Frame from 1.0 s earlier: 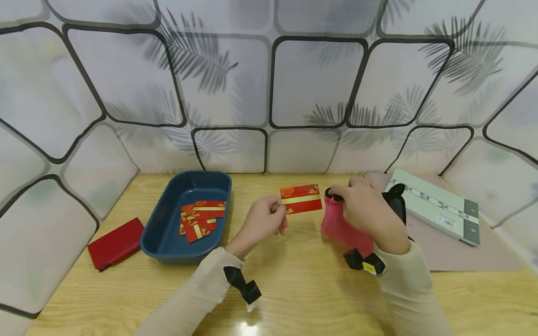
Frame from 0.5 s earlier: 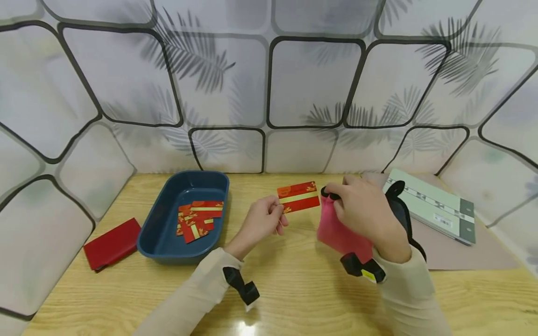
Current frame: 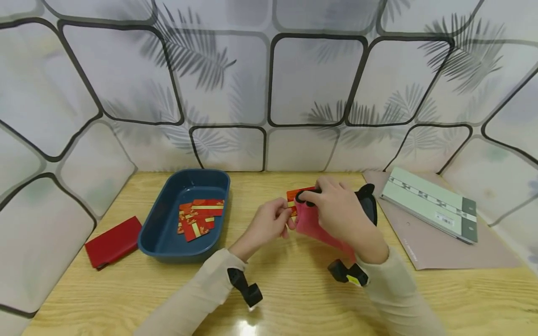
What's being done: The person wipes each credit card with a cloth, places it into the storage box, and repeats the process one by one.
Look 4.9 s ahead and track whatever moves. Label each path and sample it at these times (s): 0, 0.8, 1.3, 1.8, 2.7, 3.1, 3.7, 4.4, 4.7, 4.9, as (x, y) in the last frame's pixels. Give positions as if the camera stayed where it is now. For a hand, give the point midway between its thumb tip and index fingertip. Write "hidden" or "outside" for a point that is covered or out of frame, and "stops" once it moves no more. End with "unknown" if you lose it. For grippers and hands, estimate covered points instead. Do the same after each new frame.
red card with gold stripe: (295, 198) (293, 205) (302, 201) (297, 191) (299, 196) (295, 201) (300, 200) (243, 183) (204, 188) (196, 196)
pink cloth with black edging: (323, 230) (323, 236) (336, 228) (350, 233) (321, 237) (324, 235) (345, 226) (327, 239) (325, 243) (324, 242)
left hand: (292, 213) (290, 217) (285, 211) (281, 205) (291, 214) (288, 213) (280, 208) (227, 196) (191, 201) (183, 206)
right hand: (308, 200) (310, 201) (330, 194) (337, 201) (309, 205) (315, 201) (336, 191) (311, 202) (307, 205) (303, 207)

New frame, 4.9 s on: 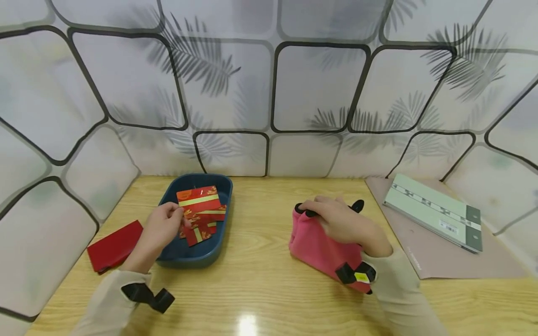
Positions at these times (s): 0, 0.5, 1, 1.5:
red card with gold stripe: (198, 200) (200, 216) (198, 225) (203, 228)
pink cloth with black edging: (326, 248) (312, 247) (317, 252) (308, 240)
left hand: (185, 210) (184, 222) (178, 216) (196, 222)
right hand: (305, 212) (291, 210) (289, 209) (280, 208)

